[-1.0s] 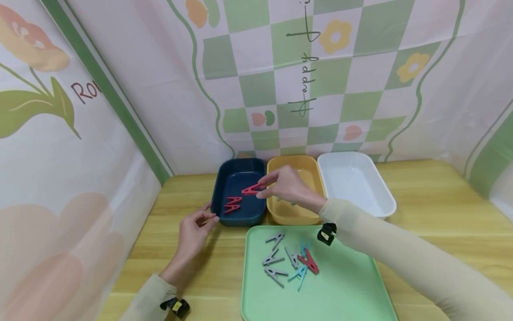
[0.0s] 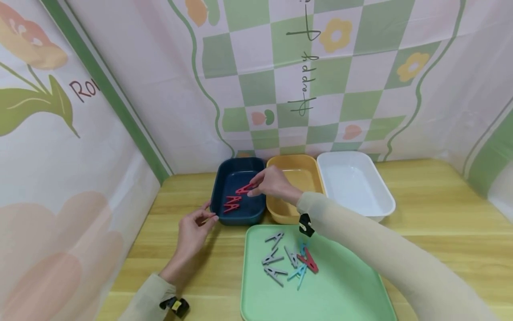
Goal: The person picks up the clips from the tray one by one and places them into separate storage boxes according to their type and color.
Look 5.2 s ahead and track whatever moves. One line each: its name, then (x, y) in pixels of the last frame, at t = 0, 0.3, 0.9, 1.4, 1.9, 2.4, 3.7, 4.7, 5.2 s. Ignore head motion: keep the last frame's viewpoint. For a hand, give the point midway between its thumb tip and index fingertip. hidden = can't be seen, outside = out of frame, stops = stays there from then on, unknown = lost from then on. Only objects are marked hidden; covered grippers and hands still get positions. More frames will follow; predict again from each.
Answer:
red clip: (309, 260) (309, 260) (309, 260) (309, 260) (309, 260) (309, 260) (311, 264) (327, 258) (325, 256)
turquoise clip: (303, 250) (303, 250) (303, 250) (303, 250) (303, 250) (303, 250) (303, 248) (318, 245) (317, 241)
right hand: (260, 190) (258, 191) (260, 186) (269, 198) (288, 217) (303, 237) (306, 252) (332, 248) (333, 255)

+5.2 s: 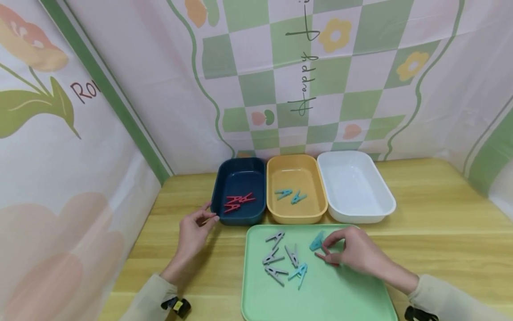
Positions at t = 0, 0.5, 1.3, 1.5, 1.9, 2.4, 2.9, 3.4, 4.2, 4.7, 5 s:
red clip: (326, 256) (326, 254) (325, 254) (326, 255) (325, 255) (326, 255) (325, 254) (325, 255) (322, 247) (320, 239) (318, 235)
right hand: (333, 255) (333, 257) (337, 255) (338, 256) (339, 256) (341, 257) (340, 258) (341, 258) (339, 250) (339, 241) (338, 237)

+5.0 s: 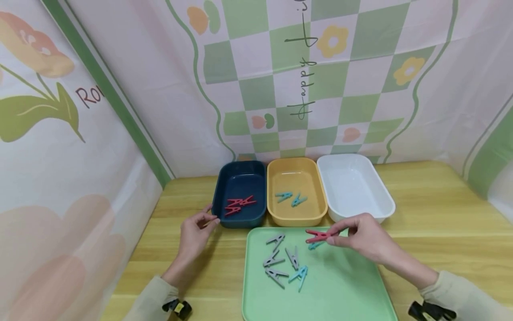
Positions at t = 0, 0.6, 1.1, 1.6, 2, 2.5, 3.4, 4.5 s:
red clip: (318, 236) (310, 228) (302, 221) (291, 212) (278, 206) (258, 199) (246, 196) (242, 203)
right hand: (337, 239) (330, 230) (321, 223) (309, 213) (295, 208) (277, 199) (261, 195) (258, 200)

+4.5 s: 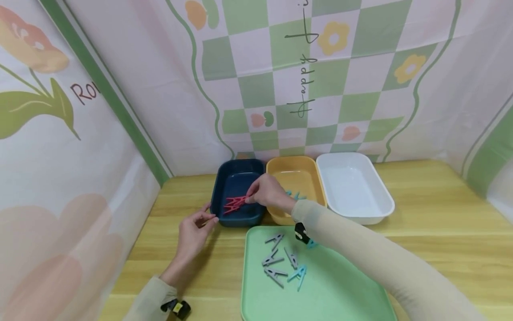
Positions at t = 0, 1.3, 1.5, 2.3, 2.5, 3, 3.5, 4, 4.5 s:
red clip: (240, 202) (250, 212) stops
right hand: (257, 199) (293, 215) (302, 220) (311, 241) (309, 243) (304, 248) (303, 250) (309, 260) (310, 252)

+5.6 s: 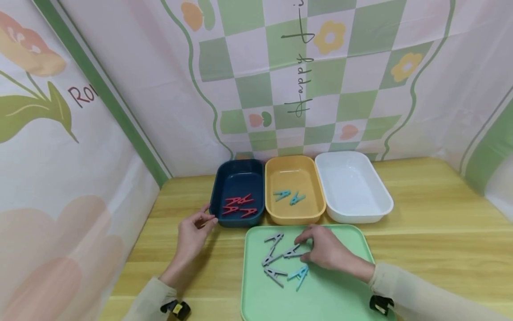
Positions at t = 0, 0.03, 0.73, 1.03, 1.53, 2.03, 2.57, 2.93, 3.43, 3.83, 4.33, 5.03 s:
gray clip: (293, 252) (293, 252) (294, 245) (295, 240) (302, 230) (312, 217) (325, 197) (332, 183) (335, 172) (336, 173) (334, 181) (335, 189)
right hand: (308, 252) (308, 252) (309, 244) (311, 238) (319, 230) (330, 217) (343, 196) (350, 182) (350, 171) (350, 173) (349, 179) (351, 180)

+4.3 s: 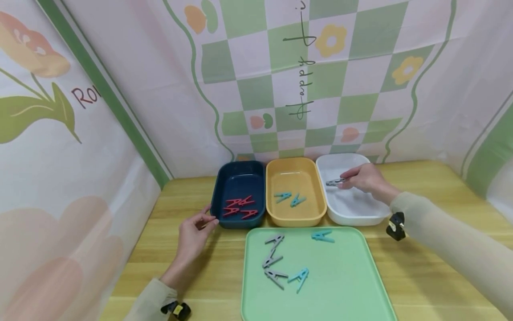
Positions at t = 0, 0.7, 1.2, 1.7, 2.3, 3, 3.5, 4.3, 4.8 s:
right hand: (350, 181) (352, 182) (355, 183) (354, 191) (356, 213) (347, 235) (336, 249) (322, 270) (312, 276)

